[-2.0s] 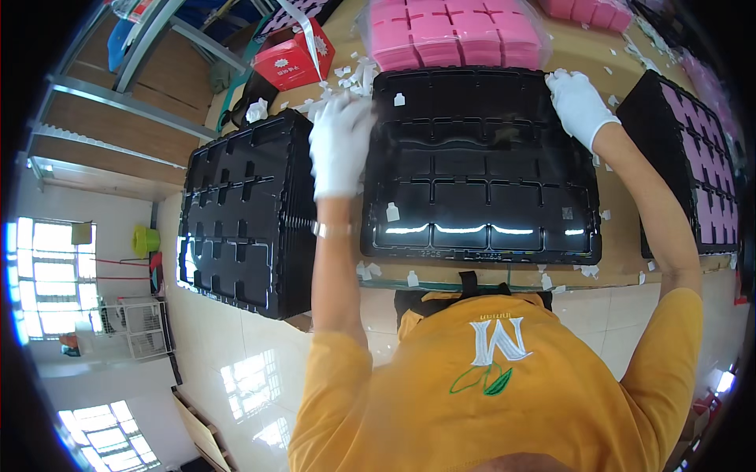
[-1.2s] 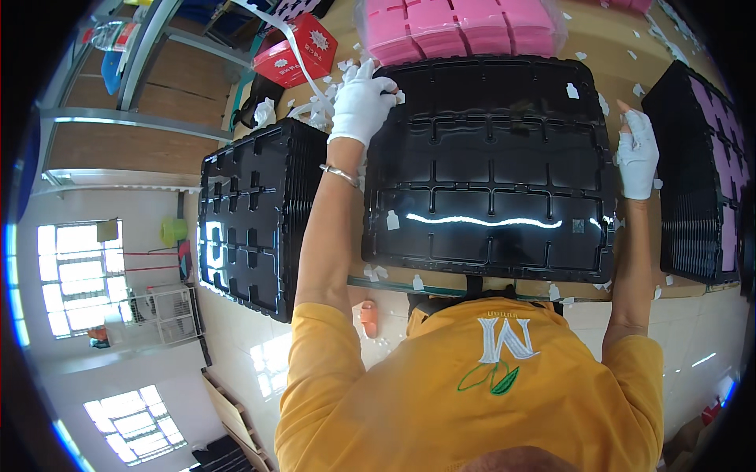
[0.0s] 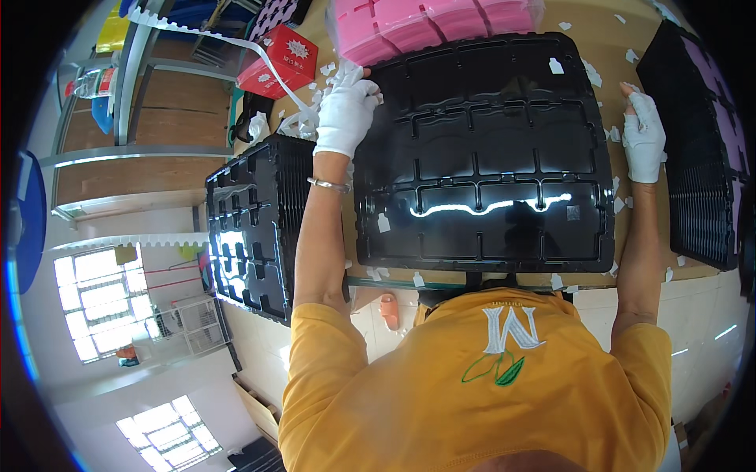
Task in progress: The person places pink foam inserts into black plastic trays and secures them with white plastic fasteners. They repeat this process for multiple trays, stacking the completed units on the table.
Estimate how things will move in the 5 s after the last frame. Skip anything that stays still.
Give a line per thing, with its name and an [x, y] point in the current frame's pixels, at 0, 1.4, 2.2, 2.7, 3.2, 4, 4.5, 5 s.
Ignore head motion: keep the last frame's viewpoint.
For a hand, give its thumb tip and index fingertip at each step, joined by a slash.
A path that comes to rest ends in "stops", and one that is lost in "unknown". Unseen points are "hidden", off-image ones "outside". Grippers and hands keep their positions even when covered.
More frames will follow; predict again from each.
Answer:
left hand: [377, 99]/[376, 88] [370, 98]/[367, 88] [363, 95]/[366, 91] [373, 92]/[370, 83] [375, 91]/[375, 85] [367, 232]/[362, 218] [381, 222]/[378, 210] [376, 217]/[376, 211]

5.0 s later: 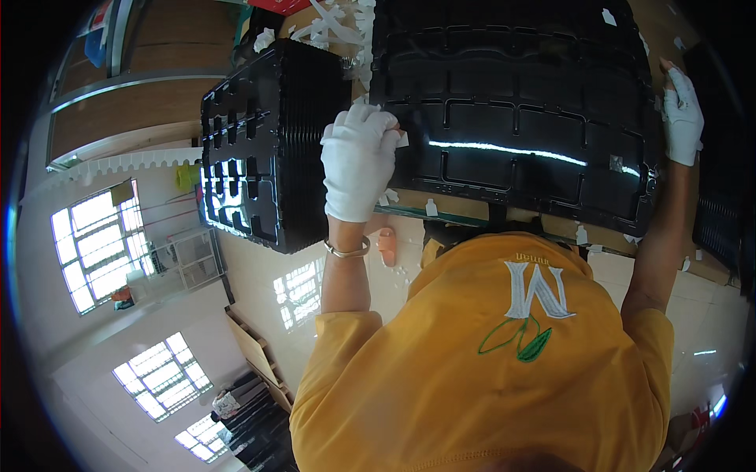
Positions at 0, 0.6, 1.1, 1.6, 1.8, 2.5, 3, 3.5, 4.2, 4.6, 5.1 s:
left hand: [392, 132]/[392, 125] [388, 155]/[390, 146] [515, 186]/[521, 178] [600, 54]/[600, 39] [587, 0]/outside [588, 15]/[582, 6] [588, 9]/[580, 3] [581, 1]/outside [650, 192]/[660, 189] outside outside
right hand: [666, 77]/[665, 60] [666, 70]/[663, 52] [669, 83]/[663, 66] [681, 90]/[677, 69] [666, 82]/[667, 59] [668, 88]/[669, 64] [670, 88]/[670, 64] [668, 88]/[668, 64] [678, 83]/[677, 66] unknown

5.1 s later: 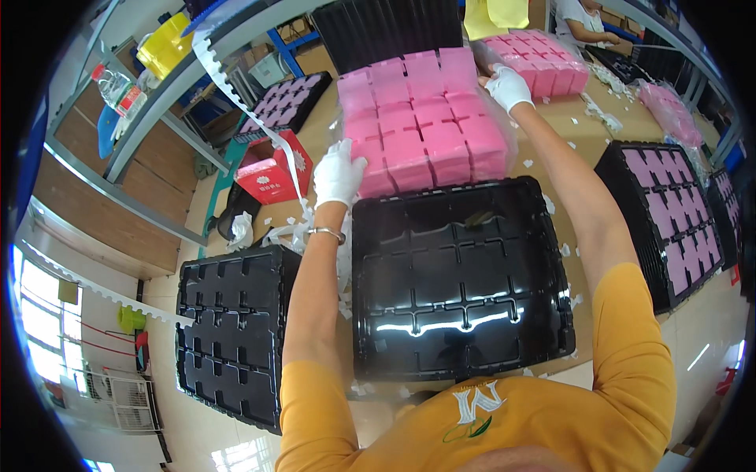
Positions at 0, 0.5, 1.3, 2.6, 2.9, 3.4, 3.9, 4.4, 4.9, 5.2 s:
pink foam insert sheet: [413, 104] [408, 100] [413, 101] [404, 89] [411, 90] [412, 90] [411, 107] [417, 122] [421, 144] [443, 195]
left hand: [363, 160]/[349, 142] [369, 145]/[356, 133] [383, 139]/[374, 129] [343, 125]/[332, 118] [346, 101]/[332, 93] [352, 101]/[330, 82] [356, 136]/[336, 113] [345, 174]/[355, 165] [343, 192]/[340, 185] [352, 256]/[356, 249]
right hand: [478, 78]/[490, 66] [458, 70]/[467, 71] [473, 62]/[483, 56] [472, 111]/[473, 110] [497, 122]/[497, 121] [484, 92]/[482, 89] [476, 111]/[475, 90] [472, 122]/[456, 75] [498, 139]/[495, 119] [548, 208]/[544, 201]

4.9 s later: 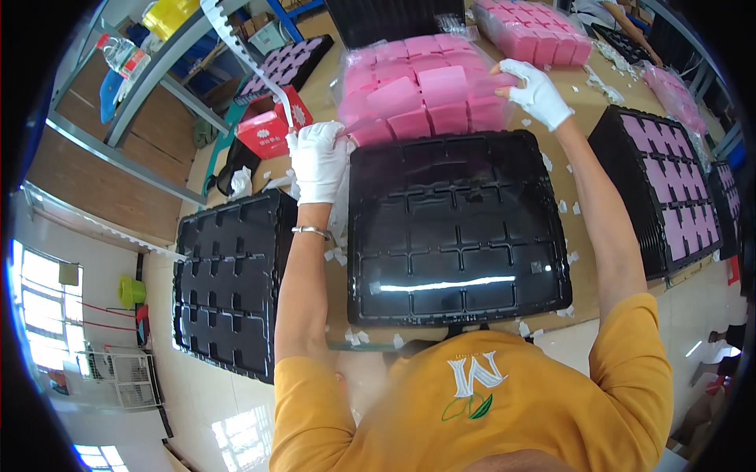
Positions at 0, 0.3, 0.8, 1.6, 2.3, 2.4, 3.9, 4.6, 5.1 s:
pink foam insert sheet: [422, 92] [441, 134] [458, 189] [456, 226] [457, 237] [458, 237] [460, 229] [457, 226] [458, 232]
left hand: [343, 138]/[341, 131] [351, 197]/[355, 189] [356, 264]/[364, 257] [356, 307]/[364, 304] [352, 309]/[361, 301] [354, 316]/[362, 304] [400, 217]/[386, 185] [393, 183]/[379, 165] [383, 285]/[361, 254]
right hand: [498, 93]/[495, 74] [546, 160]/[542, 152] [559, 241]/[556, 237] [552, 281]/[548, 279] [561, 281]/[552, 276] [563, 288]/[553, 282] [526, 195]/[532, 162] [504, 169]/[514, 147] [541, 254]/[552, 212]

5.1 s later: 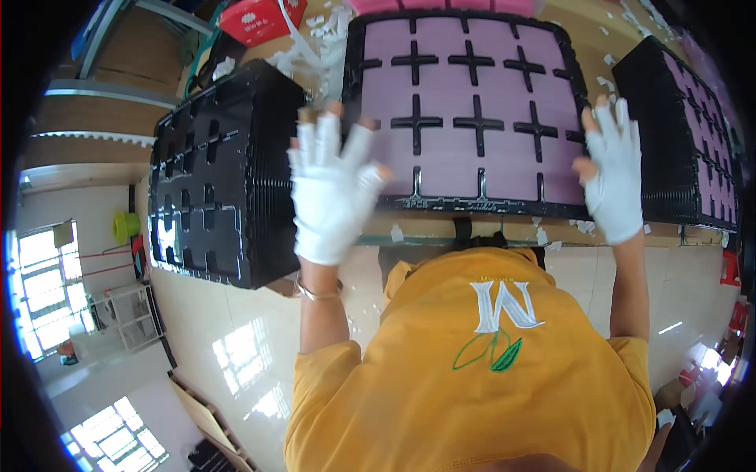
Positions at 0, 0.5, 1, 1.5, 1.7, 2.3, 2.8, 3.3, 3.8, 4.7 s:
black plastic tray: [475, 106] [475, 106] [493, 106] [672, 120] [681, 128] [680, 124] [689, 149] [710, 134] stops
pink foam insert sheet: [475, 106] [475, 106] [491, 104] [672, 120] [681, 128] [681, 124] [689, 149] [711, 134] stops
long white strip of adhesive tabs: [289, 24] [289, 24] [289, 24] [289, 24] [289, 24] [289, 24] [289, 24] outside outside outside
left hand: [383, 159]/[358, 123] [326, 147]/[315, 132] [305, 133]/[314, 128] [576, 66]/[573, 60] [645, 111]/[638, 103] [675, 151]/[669, 147] [682, 177]/[672, 170] outside outside outside
right hand: [570, 150]/[585, 108] [600, 171]/[607, 156] [600, 134]/[595, 130] [734, 201]/[731, 198] [736, 198]/[736, 191] [733, 192]/[730, 182] [736, 205]/[736, 194] unknown

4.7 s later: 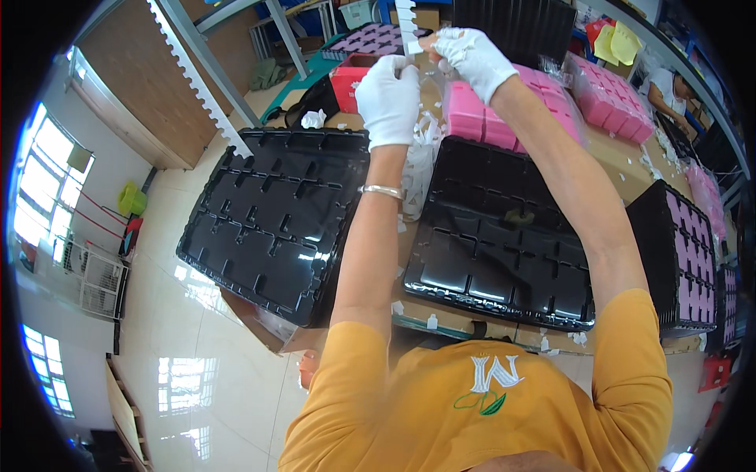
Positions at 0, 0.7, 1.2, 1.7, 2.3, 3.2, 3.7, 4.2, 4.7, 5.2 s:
long white strip of adhesive tabs: [409, 41] [395, 39] [386, 38] [361, 65] [364, 52] [370, 34] [395, 24] [392, 21] [383, 12] [387, 19]
white adhesive tab: [415, 47] [456, 163] stops
white adhesive tab: hidden hidden [393, 44] [386, 63] [440, 260] stops
white adhesive tab: hidden hidden hidden hidden hidden [423, 34] [583, 200] stops
white adhesive tab: hidden hidden hidden hidden hidden hidden hidden hidden [387, 17] [414, 21]
left hand: [410, 69]/[406, 65] [373, 50]/[381, 54] [390, 63]/[394, 62] [366, 59]/[362, 56] [379, 52]/[388, 57] [373, 59]/[373, 56] [380, 37]/[387, 50] [389, 44]/[399, 56] [384, 47]/[386, 51] [401, 47]/[383, 45]
right hand: [421, 45]/[420, 49] [460, 160]/[459, 156] [394, 44]/[395, 49] [396, 64]/[398, 70] [443, 252]/[448, 245] [436, 41]/[435, 50] [580, 197]/[583, 193] [511, 93]/[513, 90] [381, 26]/[392, 28] [424, 23]/[433, 34]

